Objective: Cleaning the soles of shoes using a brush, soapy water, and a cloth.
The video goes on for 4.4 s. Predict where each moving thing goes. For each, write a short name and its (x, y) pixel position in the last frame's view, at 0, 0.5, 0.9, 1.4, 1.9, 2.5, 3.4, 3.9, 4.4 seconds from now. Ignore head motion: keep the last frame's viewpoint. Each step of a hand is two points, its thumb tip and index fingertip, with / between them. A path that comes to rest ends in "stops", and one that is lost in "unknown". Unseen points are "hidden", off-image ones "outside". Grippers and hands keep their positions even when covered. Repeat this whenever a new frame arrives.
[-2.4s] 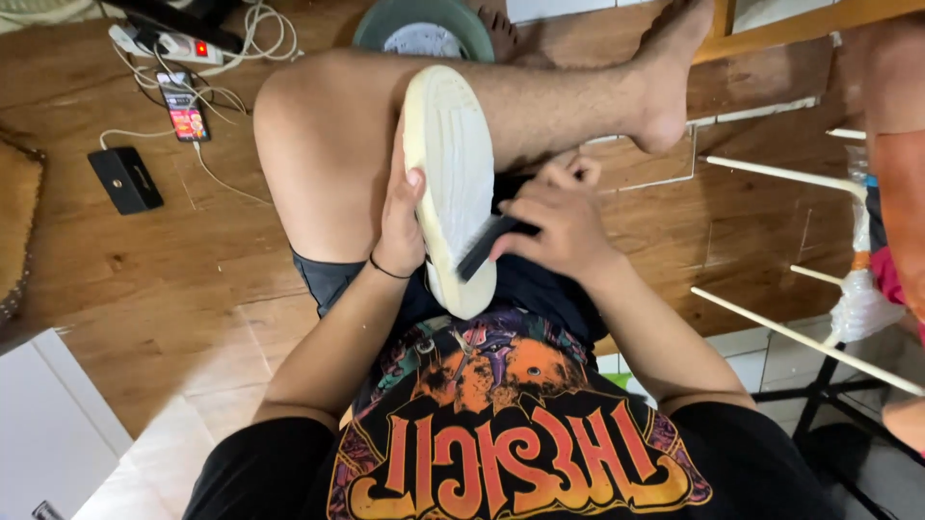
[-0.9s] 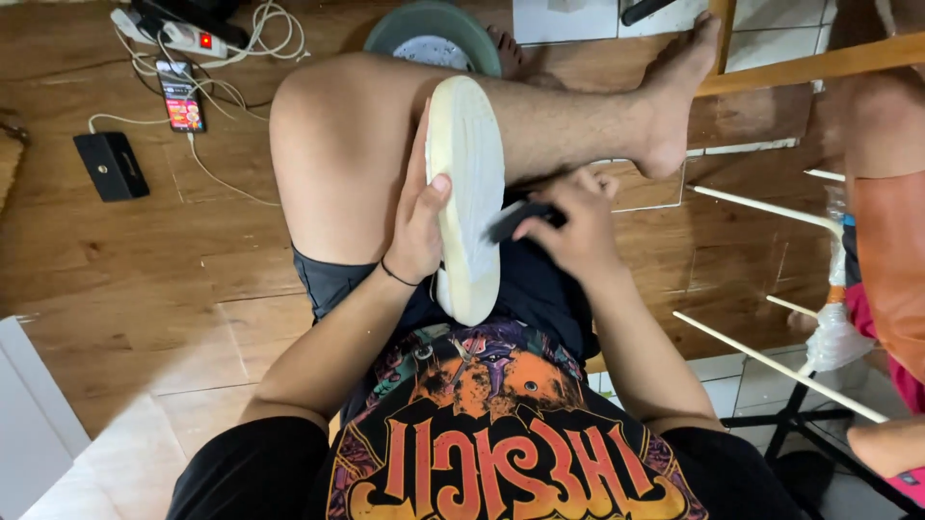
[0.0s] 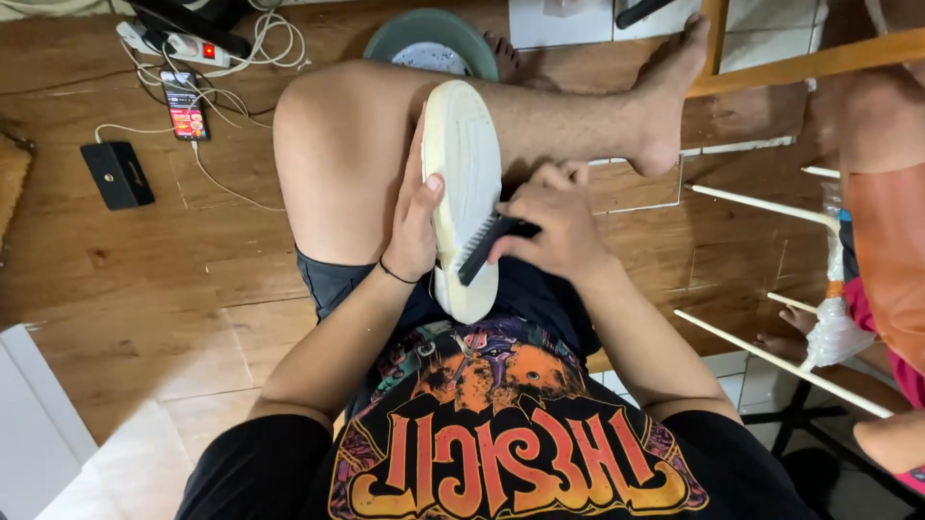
white sneaker with cream sole: (461, 198) (471, 189) (490, 202) (510, 144) (445, 163) (456, 182) stops
black scrub brush: (499, 235) (524, 247) (436, 414) (417, 393) (625, 235) (510, 248) (733, 108) hidden hidden
left hand: (439, 173)/(426, 107) (449, 166)/(436, 106) (489, 126)/(473, 72) (499, 45)/(477, 68) (364, 76)/(424, 54) (407, 157)/(445, 129) stops
right hand: (484, 258)/(501, 213) (520, 232)/(518, 239) (439, 438)/(477, 364) (415, 411)/(462, 355) (639, 243)/(576, 295) (500, 255)/(518, 218) (742, 121)/(695, 150) unknown

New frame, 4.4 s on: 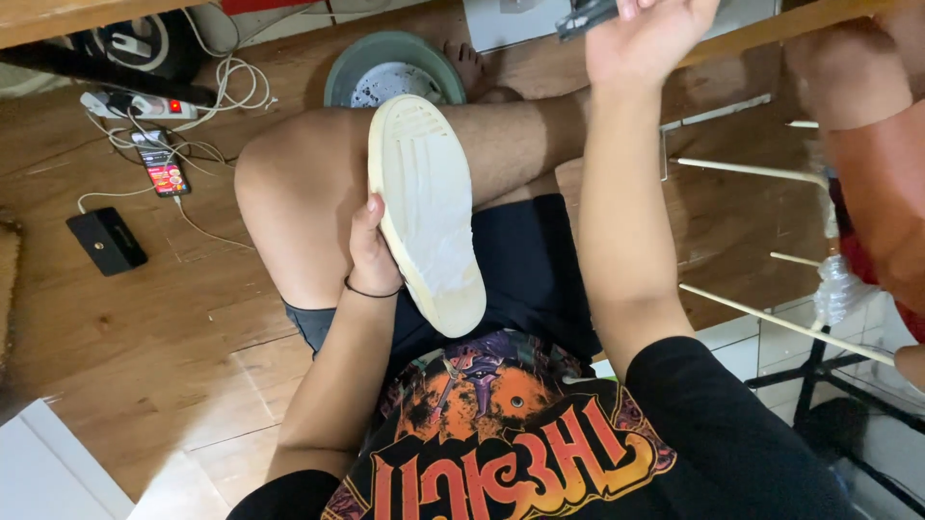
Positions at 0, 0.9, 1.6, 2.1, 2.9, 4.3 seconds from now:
white sneaker with cream sole: (426, 214) (422, 213) (428, 208) (432, 211) (435, 201) (422, 158)
black scrub brush: hidden (480, 266) (487, 245) (498, 222) (489, 242) (507, 159)
left hand: (374, 198)/(414, 160) (376, 202)/(406, 160) (384, 195)/(395, 150) (394, 193)/(387, 132) (403, 189)/(401, 122) (361, 136)/(416, 93)

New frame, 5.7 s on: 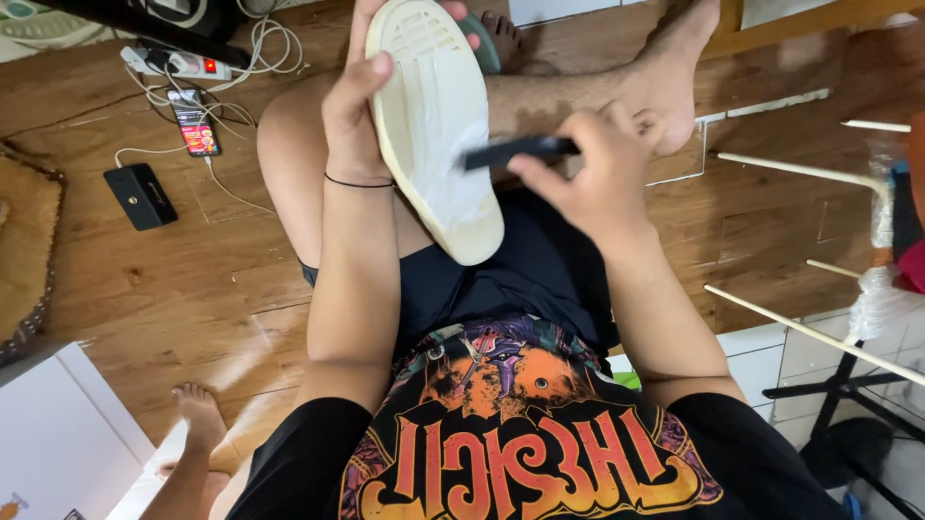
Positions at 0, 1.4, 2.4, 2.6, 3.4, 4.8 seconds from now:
white sneaker with cream sole: (437, 127) (447, 134) stops
black scrub brush: (523, 149) (533, 140) (532, 136) (507, 177) (531, 156) (533, 135)
left hand: (382, 59)/(405, 13) (401, 38)/(413, 15) (401, 36)/(411, 6) stops
right hand: (505, 169)/(551, 158) (519, 162)/(554, 161) (510, 166)/(539, 154) (498, 191)/(530, 164) (515, 173)/(540, 166) (521, 153)/(559, 147)

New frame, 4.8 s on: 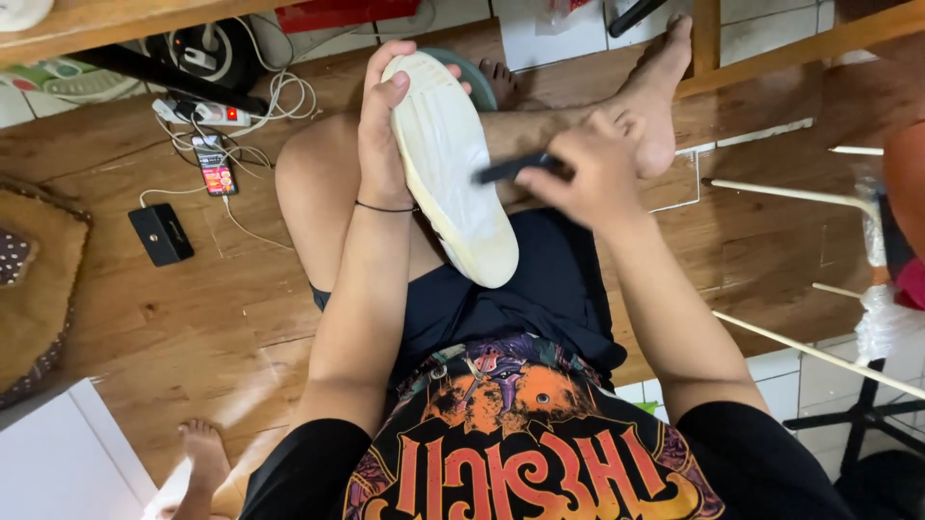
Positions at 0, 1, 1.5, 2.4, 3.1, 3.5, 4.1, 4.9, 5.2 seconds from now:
black scrub brush: (526, 166) (538, 158) (528, 176) (520, 186) (519, 190) (521, 170) (514, 173) (500, 218) (513, 198)
right hand: (515, 182)/(551, 177) (518, 178)/(535, 175) (514, 196)/(526, 181) (512, 193)/(539, 183) (510, 205)/(533, 175) (513, 179)/(540, 169) (512, 169)/(542, 162) (505, 221)/(520, 195) (510, 205)/(533, 182)

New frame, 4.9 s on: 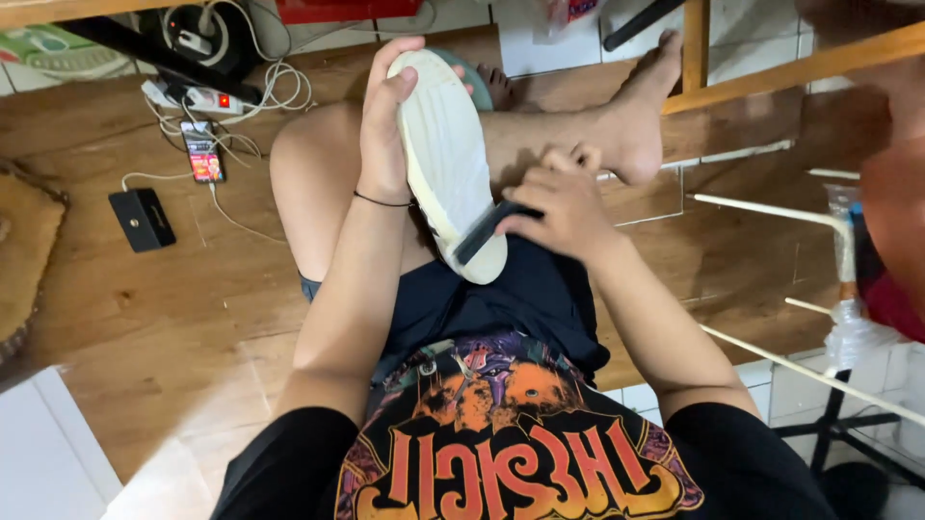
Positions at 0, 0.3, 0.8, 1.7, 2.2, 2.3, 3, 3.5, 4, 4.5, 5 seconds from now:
white sneaker with cream sole: (447, 165) (449, 173) (450, 170) (462, 181) (456, 177) stops
black scrub brush: (496, 221) (509, 202) (496, 206) outside outside outside outside outside outside outside outside
left hand: (413, 82)/(422, 56) (415, 79)/(424, 53) (416, 81)/(429, 54) (428, 76)/(436, 46) (415, 65)/(427, 37) (416, 64)/(428, 38) (412, 65)/(424, 35) (414, 67)/(427, 40) (411, 70)/(420, 44) (414, 69)/(425, 43) (407, 69)/(417, 43)
right hand: (501, 224)/(516, 200) (506, 210)/(529, 189) (496, 212)/(516, 191) outside outside outside outside outside outside outside outside

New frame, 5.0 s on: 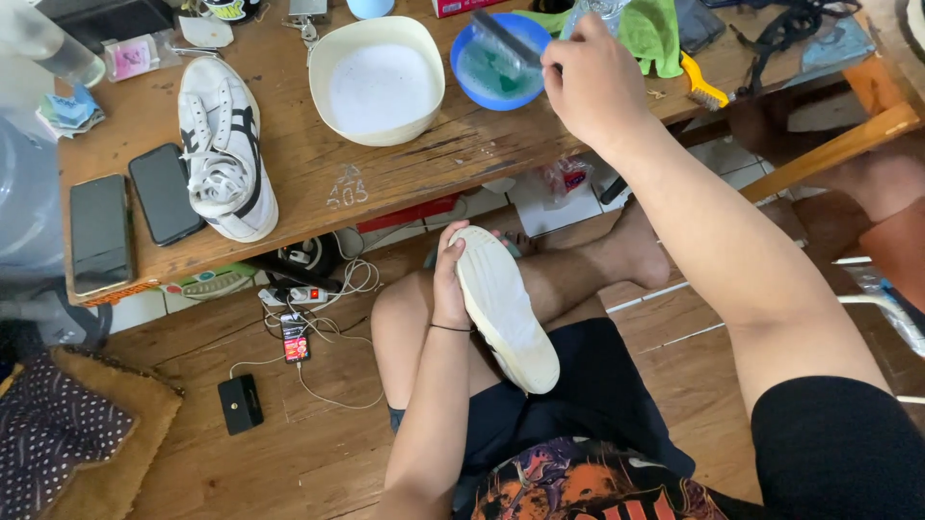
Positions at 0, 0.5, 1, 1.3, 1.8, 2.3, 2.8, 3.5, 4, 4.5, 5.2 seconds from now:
black scrub brush: (515, 46) (532, 109) (539, 311) (547, 293) (547, 293) (548, 290) (552, 294) (542, 318) (533, 328) (538, 325) (550, 295)
right hand: (551, 61)/(545, 62) (551, 130)/(544, 104) (551, 315)/(555, 307) (552, 311)/(558, 306) (546, 312)/(556, 301) (545, 309)/(559, 301) (550, 312)/(562, 307) (548, 318)/(557, 306) (543, 321)/(547, 310) (547, 317)/(559, 307) (550, 309)/(564, 301)

